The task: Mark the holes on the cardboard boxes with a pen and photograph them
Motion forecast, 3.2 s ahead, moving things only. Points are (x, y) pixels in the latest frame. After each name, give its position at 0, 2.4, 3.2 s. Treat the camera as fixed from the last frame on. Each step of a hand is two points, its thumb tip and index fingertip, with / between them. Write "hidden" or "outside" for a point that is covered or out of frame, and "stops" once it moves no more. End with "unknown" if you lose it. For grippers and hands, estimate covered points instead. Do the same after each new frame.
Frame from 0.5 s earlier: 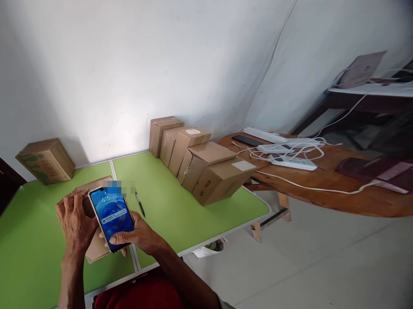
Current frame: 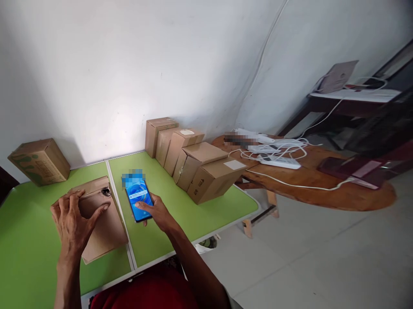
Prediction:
black smartphone: (139, 197) (154, 197) (154, 197)
cardboard box with corner hole: (97, 220) (49, 239) (57, 216)
right hand: (133, 204)/(135, 202) (98, 196)/(78, 204) (88, 217)/(89, 206)

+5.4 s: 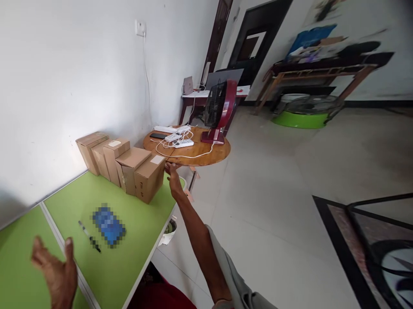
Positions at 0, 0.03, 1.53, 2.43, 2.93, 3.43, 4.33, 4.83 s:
printed cardboard box with round hole and white label: (150, 178) (150, 178) (67, 292) (44, 290) outside (57, 296) outside outside
left hand: (74, 232)/(36, 238) (83, 227)/(49, 228) outside outside outside (39, 302)/(29, 296) outside outside
right hand: (175, 161)/(163, 160) (174, 163)/(161, 162) (89, 245)/(80, 254) (68, 267)/(63, 254) (62, 275)/(63, 269) (36, 286)/(68, 228) (22, 306)/(50, 248) (91, 252)/(89, 249)

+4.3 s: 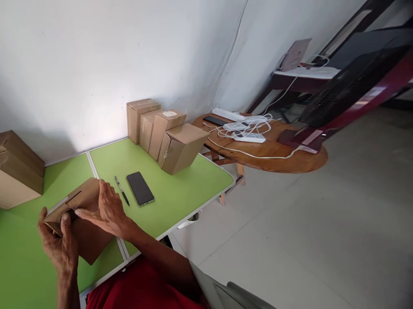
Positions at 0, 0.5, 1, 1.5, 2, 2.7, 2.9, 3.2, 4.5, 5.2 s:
black smartphone: (140, 188) (140, 188) (140, 188) (140, 188) (140, 188) (140, 188) (140, 188) (140, 188) (141, 186) (89, 206)
black and white pen: (122, 191) (119, 188) (113, 192) (106, 202) (109, 203) (116, 175) (125, 161) (116, 185) (118, 188) (118, 188)
printed cardboard box with round hole and white label: (81, 221) (84, 221) (106, 218) (106, 221) (106, 220) (106, 218) (95, 214) (91, 214) (96, 206) (111, 195)
left hand: (68, 213)/(43, 210) (79, 229)/(60, 221) (91, 221)/(81, 205) (95, 226)/(85, 207) (94, 225)/(85, 207) (90, 222)/(82, 211) (80, 221)/(76, 215) (79, 221)/(73, 214) (88, 218)/(83, 207) (94, 218)/(92, 201)
right hand: (78, 208)/(96, 181) (121, 197)/(120, 195) (101, 194)/(99, 195) (87, 208)/(90, 204) (92, 210)/(95, 211) (103, 179)/(102, 182) (116, 171)/(116, 173) (118, 191)/(117, 191) (139, 194)/(136, 191) (84, 227)/(88, 207)

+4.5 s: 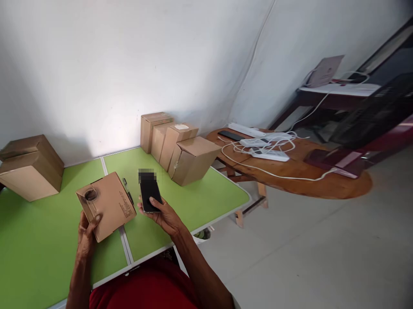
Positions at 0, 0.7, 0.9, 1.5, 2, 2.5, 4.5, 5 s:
black smartphone: (150, 191) (100, 203) (100, 203) (120, 197) (151, 189) (150, 192) (152, 188) (152, 188)
printed cardboard box with round hole and white label: (106, 206) (120, 197) (120, 197) (104, 203) (107, 200) (107, 201) (24, 196) (54, 191)
left hand: (99, 216)/(94, 206) (104, 216)/(103, 201) (104, 215)/(104, 200) (104, 207)/(101, 198) (96, 205)/(95, 203) (96, 206)/(96, 203) (42, 198)/(6, 217) unknown
right hand: (147, 198)/(145, 196) (96, 221)/(100, 204) (97, 220)/(101, 205) (118, 206)/(119, 198) (144, 190)/(149, 189) (150, 194)/(153, 194) (33, 219)/(46, 191) (97, 187)/(98, 179)

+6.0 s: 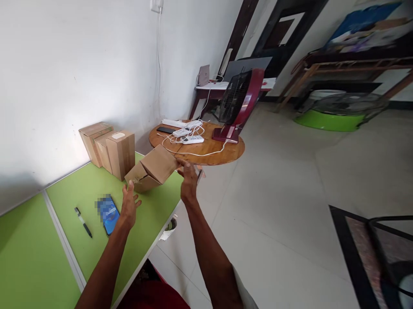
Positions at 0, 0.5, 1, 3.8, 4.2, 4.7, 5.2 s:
taped cardboard box with torn corner: (152, 168) (153, 177) (140, 200) (64, 287) (49, 294) (25, 278) (29, 286)
right hand: (184, 164)/(172, 161) (186, 164)/(177, 176) (173, 185)/(160, 197) (76, 256)/(65, 255) (65, 251)/(57, 261) (43, 240)/(34, 240) (50, 219)/(29, 248)

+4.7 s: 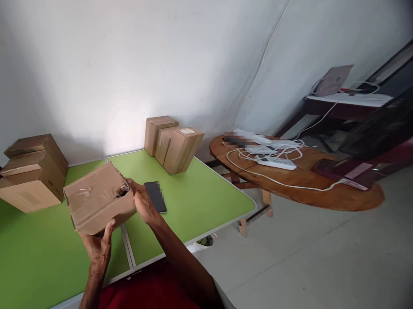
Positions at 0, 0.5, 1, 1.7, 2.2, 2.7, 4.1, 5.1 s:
taped cardboard box with torn corner: (100, 200) (104, 205) (97, 230) (103, 237) (104, 233) (102, 227) (103, 233) (104, 232)
right hand: (127, 179)/(113, 178) (131, 168)/(107, 183) (108, 179)/(93, 187) (107, 202)/(100, 187) (110, 191)/(99, 183) (139, 191)/(139, 189) (111, 196)/(110, 199) (132, 196)/(132, 197)

